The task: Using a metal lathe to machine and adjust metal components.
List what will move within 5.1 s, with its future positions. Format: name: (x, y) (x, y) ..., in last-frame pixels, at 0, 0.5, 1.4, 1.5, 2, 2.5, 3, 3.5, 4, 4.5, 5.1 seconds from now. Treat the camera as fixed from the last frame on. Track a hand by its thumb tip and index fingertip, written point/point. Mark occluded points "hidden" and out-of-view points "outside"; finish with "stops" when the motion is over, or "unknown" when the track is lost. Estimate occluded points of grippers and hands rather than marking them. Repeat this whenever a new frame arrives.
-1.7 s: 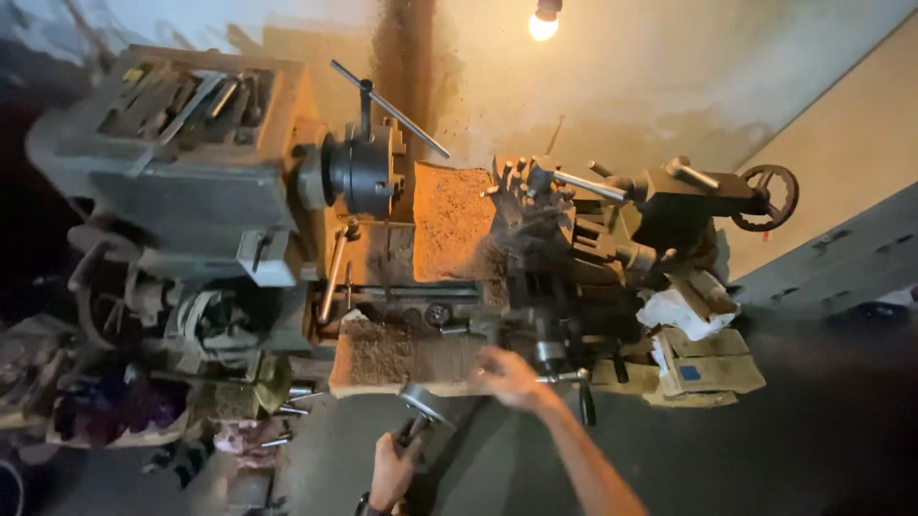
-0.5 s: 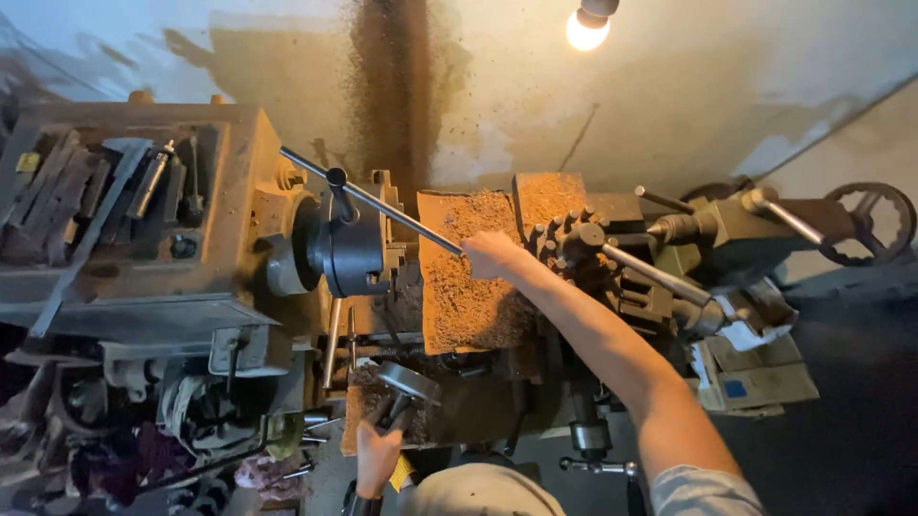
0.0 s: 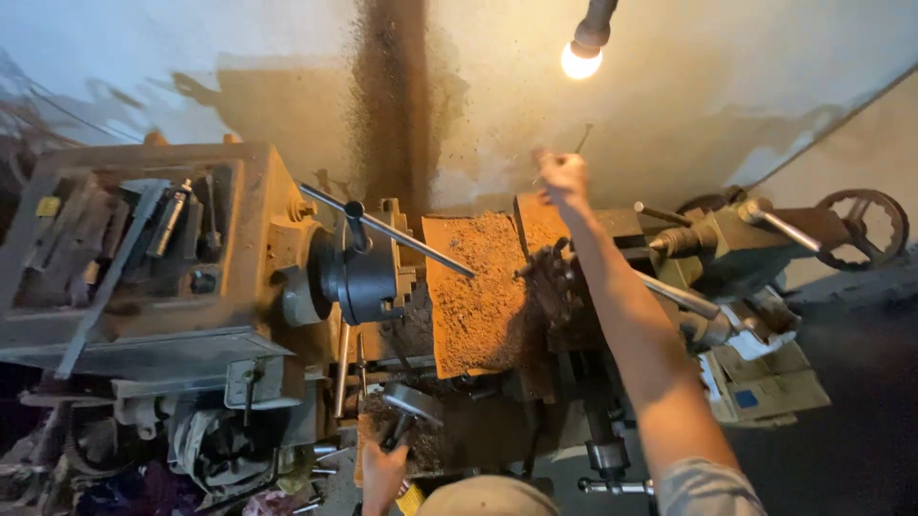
metal clutch drum with shaft: (410, 406) (418, 370) (478, 414) (485, 415) (490, 419) (504, 379) (488, 367) (438, 324) (433, 291) (429, 288) (420, 279)
T-handle chuck key: (356, 216) (356, 216) (356, 216) (356, 216) (356, 216) (356, 216) (356, 216) (335, 272) (336, 265) (332, 253) (328, 247)
left hand: (404, 442)/(399, 445) (402, 415)/(394, 402) (466, 428)/(458, 410) (464, 417)/(463, 390) (487, 381)/(489, 375) (454, 385)/(454, 376) (426, 374)/(424, 361) (364, 282)/(326, 251) (325, 296)/(302, 258) (306, 297)/(300, 275) (313, 305)/(301, 280)
right hand: (539, 166)/(549, 174) (581, 211)/(576, 205) (521, 416)/(489, 386) (539, 403)/(498, 393) (541, 384)/(493, 382) (556, 362)/(503, 354) (536, 361)/(492, 346) (462, 324)/(457, 315) (445, 294)/(448, 284) (450, 289)/(458, 274) (442, 298)/(450, 266)

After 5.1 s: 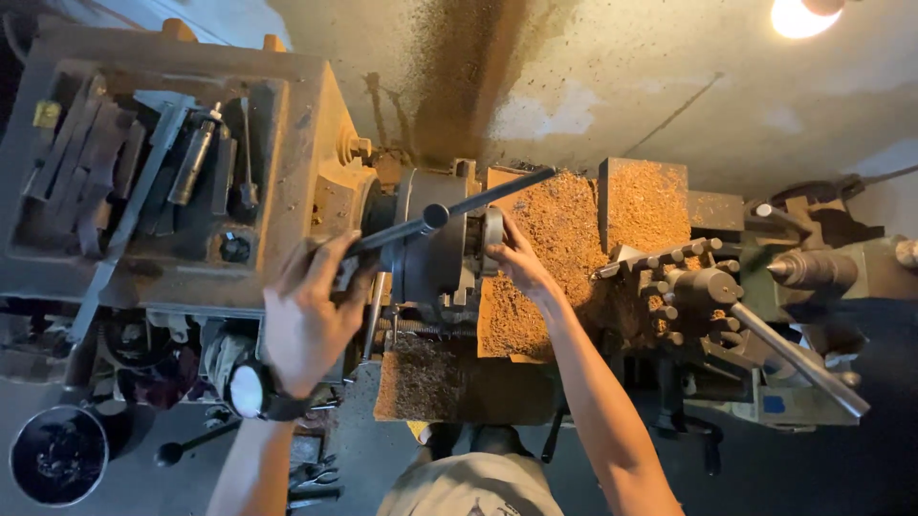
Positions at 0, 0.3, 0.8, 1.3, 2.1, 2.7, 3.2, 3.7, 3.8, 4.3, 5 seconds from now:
T-handle chuck key: (433, 218) (446, 208) (433, 212) (436, 217) (415, 198) (408, 217) (393, 245) (445, 271) (492, 328) (558, 394) (585, 367)
small lathe switch lever: (350, 411) (350, 411) (350, 411) (350, 411) (350, 411) (350, 411) (350, 411) (350, 411) (350, 411) (304, 340) (273, 353)
left hand: (370, 270)/(358, 236) (372, 289)/(366, 264) (312, 265)/(326, 249) (301, 273)/(317, 251) (482, 135)/(448, 93) (381, 258)/(382, 212) (356, 258)/(361, 236) (349, 379)/(324, 367) (356, 365)/(343, 355) (307, 343)/(287, 352) (285, 355)/(271, 354)
right hand: (492, 251)/(496, 209) (488, 247)/(494, 209) (479, 244)/(487, 213) (473, 239)/(477, 204) (476, 248)/(489, 212) (447, 203)/(453, 111) (424, 221)/(420, 173) (444, 242)/(444, 230) (480, 299)/(479, 289) (533, 403)/(529, 402) (537, 396)/(531, 389)

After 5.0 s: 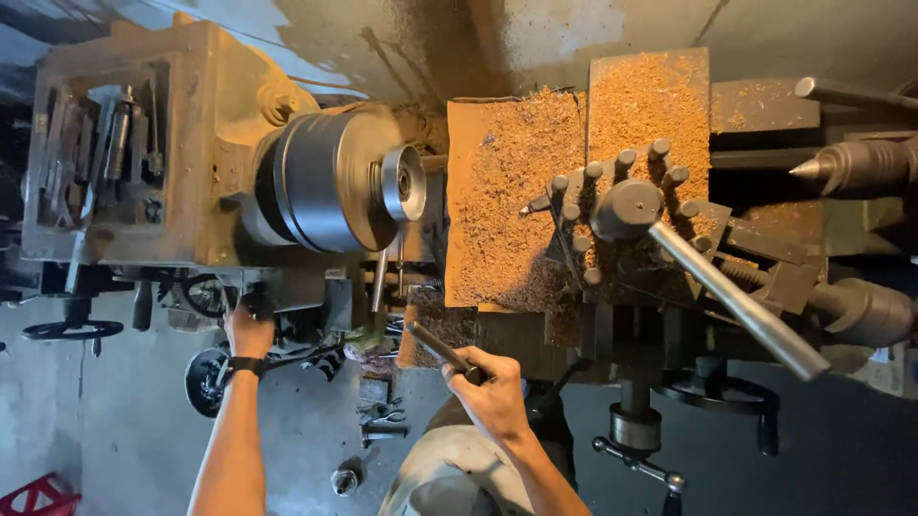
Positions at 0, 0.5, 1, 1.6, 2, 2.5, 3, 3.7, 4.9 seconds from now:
T-handle chuck key: (452, 358) (450, 346) (453, 344) (476, 326) (456, 253) (450, 242) (442, 254) (433, 279) (434, 287)
round lathe chuck: (339, 182) (339, 182) (339, 182) (331, 188) (354, 169) (360, 171) (317, 155) (280, 152) (280, 152)
small lathe switch lever: (254, 298) (251, 292) (251, 292) (251, 292) (251, 292) (251, 292) (251, 292) (266, 256) (199, 247)
left hand: (270, 300)/(260, 298) (323, 310)/(316, 294) (377, 300)/(372, 280) (332, 256)/(324, 234) (407, 209)/(405, 161) (410, 198)/(413, 170) (362, 219)/(351, 191) (271, 259)/(269, 277) (334, 294)/(335, 275)
right hand: (451, 373)/(448, 365) (448, 359)/(444, 355) (452, 361)/(447, 358) (470, 342)/(468, 314) (442, 251)/(445, 259) (430, 232)/(430, 242) (425, 260)/(425, 268) (412, 297)/(418, 296) (414, 302)/(415, 306)

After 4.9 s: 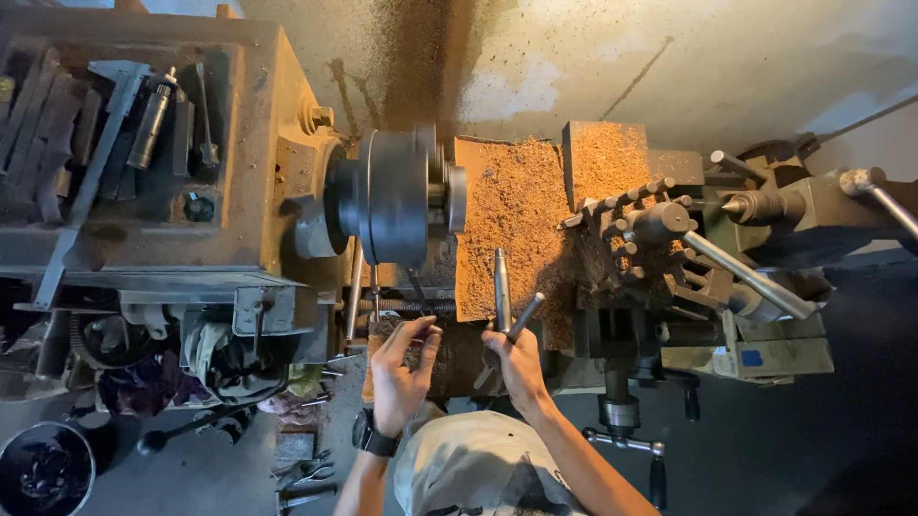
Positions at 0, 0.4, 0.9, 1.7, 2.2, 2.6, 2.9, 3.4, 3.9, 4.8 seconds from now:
T-handle chuck key: (503, 315) (503, 318) (504, 319) (463, 222) (484, 256) (554, 281) (546, 297) (542, 299) (534, 302) (517, 221)
round lathe chuck: (396, 196) (396, 196) (396, 196) (402, 180) (461, 162) (461, 162) (461, 162) (461, 162) (461, 162) (456, 185)
small lathe switch lever: (260, 321) (260, 321) (260, 321) (260, 321) (260, 321) (302, 281) (294, 305) (291, 306) (296, 320) (296, 320)
left hand: (433, 338)/(431, 318) (451, 333)/(449, 313) (445, 313)/(444, 296) (432, 213)/(434, 182) (436, 239)/(436, 211) (318, 287)/(284, 292) (304, 309)/(290, 322) (314, 319)/(285, 301) (443, 315)/(440, 293) (487, 229)/(485, 191)
right hand: (487, 335)/(488, 338) (487, 337)/(490, 342) (487, 336)/(489, 338) (451, 222)/(455, 234) (474, 268)/(478, 271) (532, 304)/(535, 302) (526, 320)/(530, 321) (523, 323)/(526, 321) (517, 326)/(521, 324) (505, 231)/(505, 232)

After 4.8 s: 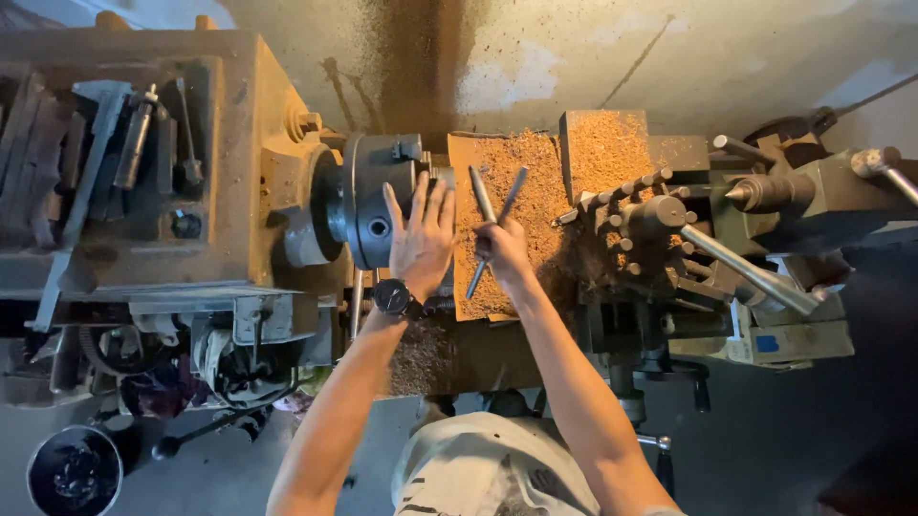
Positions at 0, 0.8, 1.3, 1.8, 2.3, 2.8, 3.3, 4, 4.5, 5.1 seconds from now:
T-handle chuck key: (492, 219) (484, 232) (496, 332) (470, 340) (474, 332) (473, 312) (472, 310) (476, 319) (463, 254) (360, 157)
round lathe chuck: (384, 201) (372, 193) (377, 174) (377, 174) (377, 174) (377, 174) (377, 174) (377, 174) (302, 216) (299, 215)
small lathe switch lever: (258, 331) (258, 331) (256, 296) (229, 346) (222, 354) (218, 348) stops
left hand: (453, 232)/(448, 193) (434, 231)/(426, 185) (262, 306)/(235, 304) (239, 342)/(232, 360) (233, 365)/(206, 341) (387, 320)/(373, 298) (415, 298)/(400, 275) (394, 273)/(380, 253) (393, 244)/(367, 229) (399, 293)/(379, 261)
right hand: (479, 230)/(480, 232) (469, 238)/(468, 236) (487, 360)/(484, 321) (469, 374)/(464, 338) (474, 365)/(465, 331) (469, 349)/(462, 313) (468, 346)/(461, 312) (472, 351)/(464, 318) (476, 276)/(458, 236) (366, 156)/(348, 151)

